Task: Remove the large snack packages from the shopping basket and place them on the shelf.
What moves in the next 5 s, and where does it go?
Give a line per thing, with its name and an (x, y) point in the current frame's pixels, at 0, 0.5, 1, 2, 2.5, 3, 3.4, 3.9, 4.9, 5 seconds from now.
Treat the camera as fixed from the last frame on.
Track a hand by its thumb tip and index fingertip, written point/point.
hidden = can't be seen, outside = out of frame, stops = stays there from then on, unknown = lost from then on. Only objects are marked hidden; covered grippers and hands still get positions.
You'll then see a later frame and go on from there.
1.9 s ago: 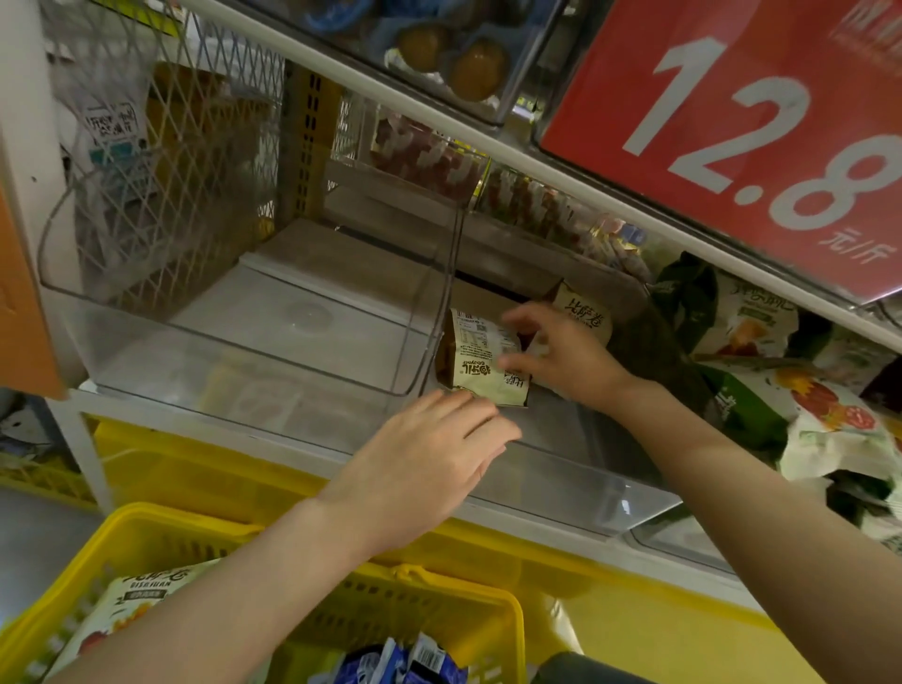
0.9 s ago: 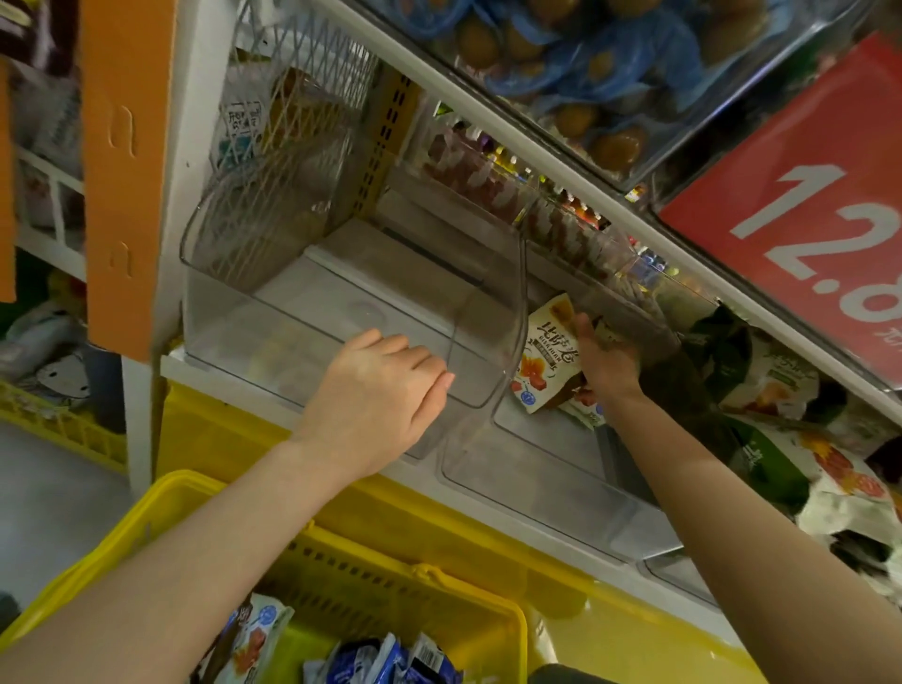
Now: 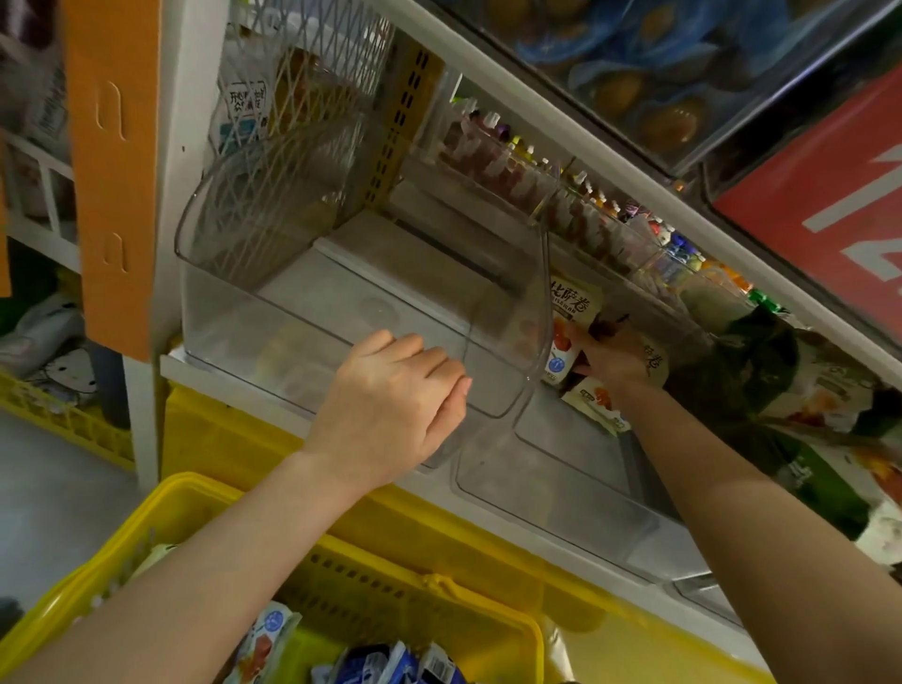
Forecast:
cream and brown pizza roll snack bag: (567, 324) (563, 328) (580, 295) stops
cream and brown pizza roll snack bag: hidden hidden (156, 672) (161, 613) outside outside (76, 653) (402, 468) (525, 567) (586, 605)
cream and brown pizza roll snack bag: outside outside outside outside outside outside outside (684, 385) (566, 365) (566, 365)
left hand: (461, 365)/(440, 383) (458, 389)/(441, 397) (129, 573)/(141, 538) outside outside/(108, 628) outside outside/(39, 499) (427, 475)/(349, 355) (549, 563)/(510, 437) (610, 607)/(567, 456)
right hand: (562, 322)/(576, 327) (565, 328)/(574, 325) (347, 634)/(351, 581) (195, 587)/(227, 593) outside/(218, 669) outside outside (706, 379)/(703, 375) (553, 540)/(528, 415) (613, 599)/(584, 460)

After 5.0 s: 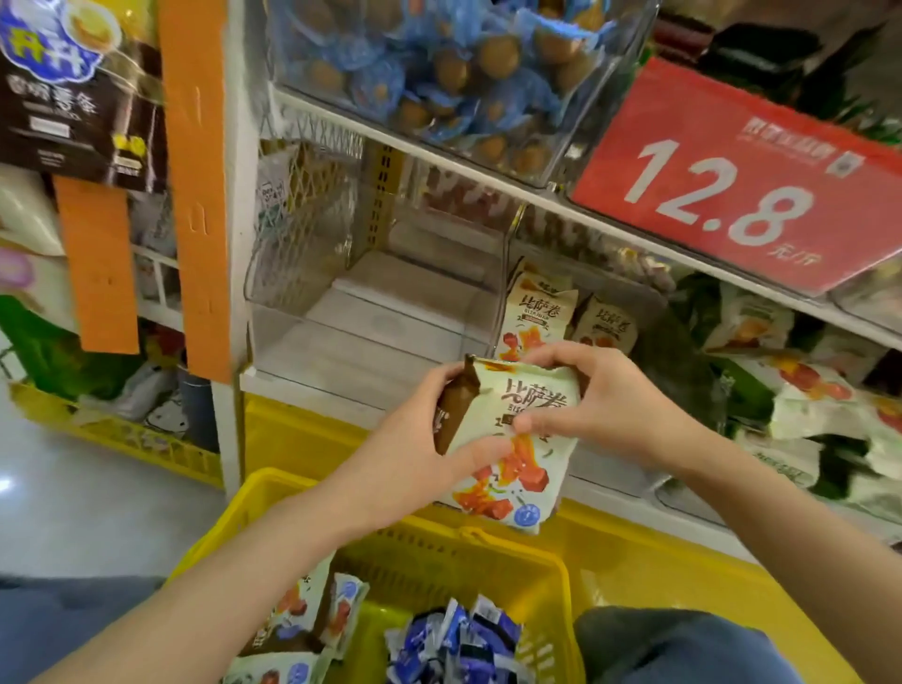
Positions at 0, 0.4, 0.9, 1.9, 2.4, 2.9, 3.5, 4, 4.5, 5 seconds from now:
cream and brown pizza roll snack bag: (507, 440) (628, 348) (611, 356) (598, 369) (606, 364) stops
cream and brown pizza roll snack bag: (275, 670) (275, 670) (275, 670) (275, 670) (275, 670) (275, 670) outside (291, 581) (190, 543) (177, 543)
cream and brown pizza roll snack bag: (293, 599) (293, 599) (293, 599) (293, 599) (293, 599) (293, 599) (293, 599) (293, 599) (293, 599) (272, 604)
left hand: (518, 436)/(490, 364) (472, 369)/(453, 375) (457, 352)/(444, 371) (458, 358)/(446, 377) (459, 388)/(459, 350) (193, 574)/(178, 563) (173, 602)/(152, 625) (193, 593)/(201, 593) (182, 544)/(147, 533) (173, 536)/(128, 535)
right hand: (517, 429)/(511, 372) (624, 335)/(663, 293) (607, 340)/(635, 312) (593, 358)/(603, 311) (567, 449)/(563, 405) (351, 595)/(368, 560) outside/(305, 671) (335, 566)/(347, 576) (316, 565)/(334, 531) (270, 581)/(305, 586)

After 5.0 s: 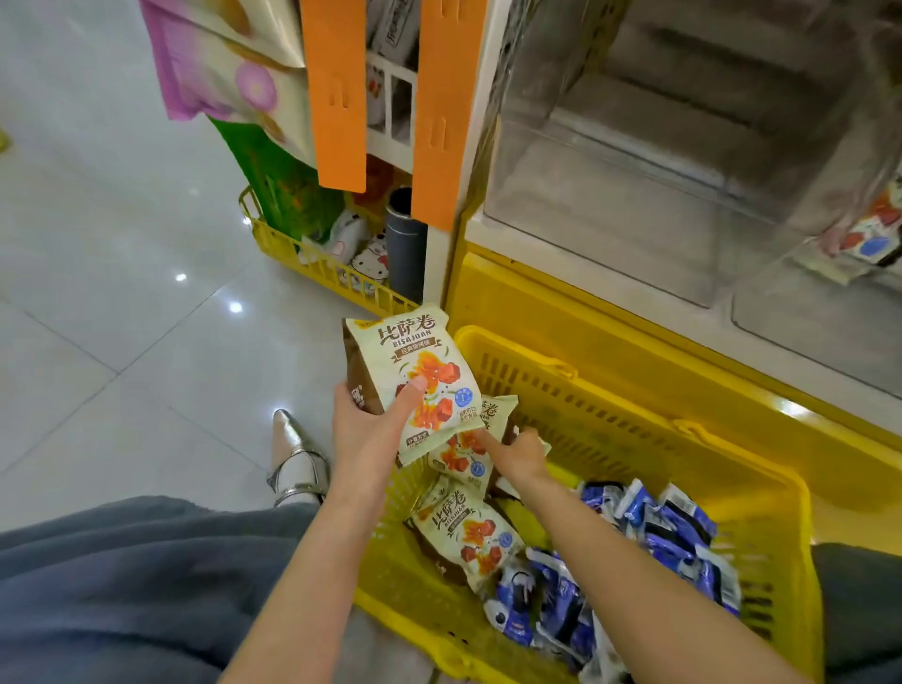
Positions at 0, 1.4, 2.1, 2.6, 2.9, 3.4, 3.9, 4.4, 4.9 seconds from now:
cream and brown pizza roll snack bag: (413, 381) (753, 314) (796, 205) (826, 253) (864, 401) outside outside outside outside
cream and brown pizza roll snack bag: (472, 444) outside (892, 235) (873, 229) stops
left hand: (421, 376)/(383, 367) (777, 343)/(730, 263) (841, 210)/(756, 145) (878, 285)/(832, 201) outside outside outside outside outside/(892, 313)
right hand: (474, 426)/(499, 436) outside (872, 233)/(885, 201) outside outside outside outside outside outside

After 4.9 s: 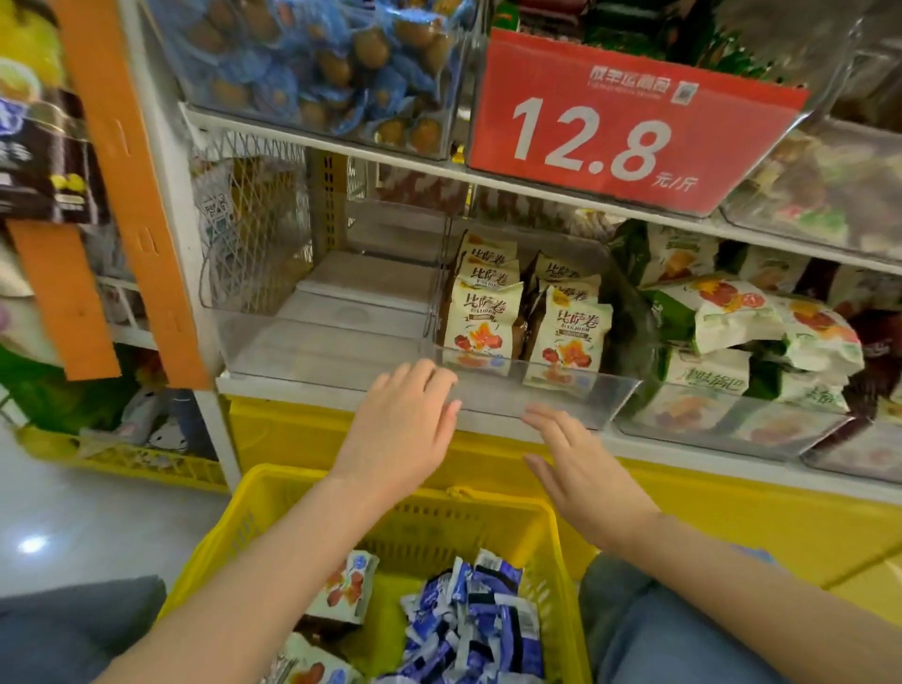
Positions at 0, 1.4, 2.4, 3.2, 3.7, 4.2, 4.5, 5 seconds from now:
cream and brown pizza roll snack bag: (310, 664) outside (239, 582) (249, 560) (308, 532) (344, 420) (345, 396) (364, 361)
cream and brown pizza roll snack bag: (342, 588) (342, 588) (341, 578) (329, 630) (395, 542) (528, 324) (490, 313) (484, 354)
left hand: (460, 396)/(457, 376) (173, 613)/(167, 637) (238, 572)/(209, 572) (246, 557)/(218, 552) (310, 520)/(287, 500) (352, 405)/(343, 370) (356, 386)/(332, 361) (370, 347)/(346, 328)
right hand: (518, 450)/(515, 405) outside/(315, 665) (339, 567)/(351, 541) (314, 625)/(325, 611) (377, 523)/(391, 522) (550, 339)/(570, 319) (507, 327)/(524, 288) (480, 346)/(483, 301)

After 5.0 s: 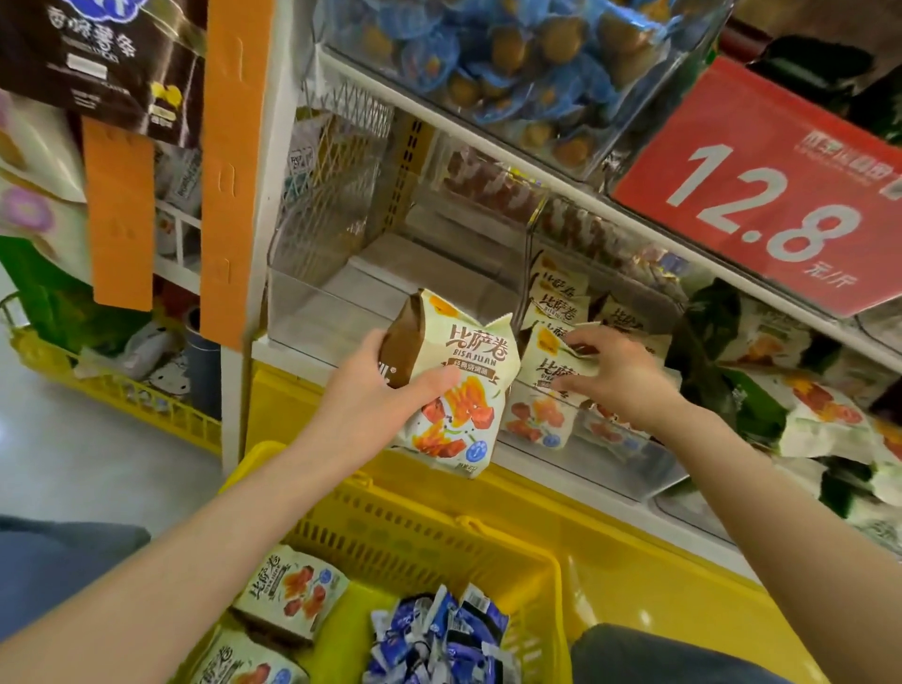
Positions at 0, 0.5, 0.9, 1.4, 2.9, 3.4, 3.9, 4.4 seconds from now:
cream and brown pizza roll snack bag: (454, 382) (493, 473) (646, 465) (646, 400) (636, 433) stops
cream and brown pizza roll snack bag: (242, 663) (242, 663) (242, 663) (242, 663) (242, 663) (234, 680) outside (320, 606)
left hand: (458, 365)/(433, 336) (506, 496)/(495, 424) (630, 484)/(640, 397) (594, 437)/(594, 398) (208, 526)/(206, 497) (172, 556)/(165, 590) (171, 556)/(169, 585) (167, 557)/(162, 550)
right hand: (545, 382)/(557, 334) (518, 469)/(509, 371) (643, 502)/(650, 420) (636, 402)/(655, 349) (357, 602)/(357, 557) outside/(284, 642) outside (342, 586)/(359, 591)

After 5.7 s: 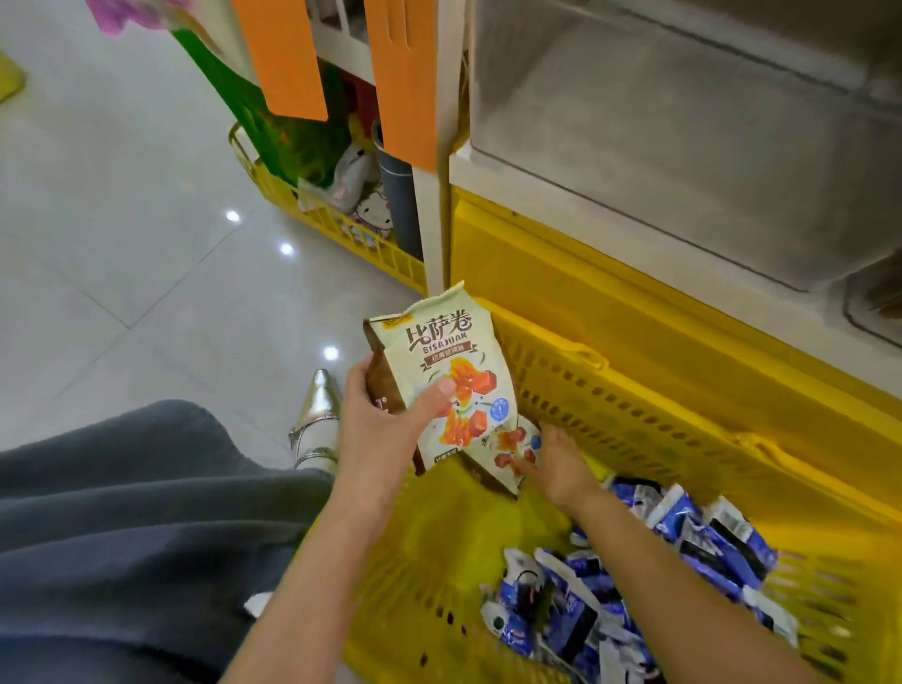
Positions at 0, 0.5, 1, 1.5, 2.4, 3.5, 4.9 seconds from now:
cream and brown pizza roll snack bag: (444, 375) (444, 383) (454, 418) (407, 511) hidden hidden hidden
cream and brown pizza roll snack bag: (505, 450) (466, 496) (432, 541) (469, 546) outside outside outside
left hand: (449, 381)/(395, 346) (451, 392)/(401, 362) (460, 414)/(399, 373) (422, 488)/(346, 418) unknown
right hand: (512, 453)/(538, 414) (474, 490)/(499, 485) (469, 543)/(473, 533) (503, 552)/(517, 507) unknown

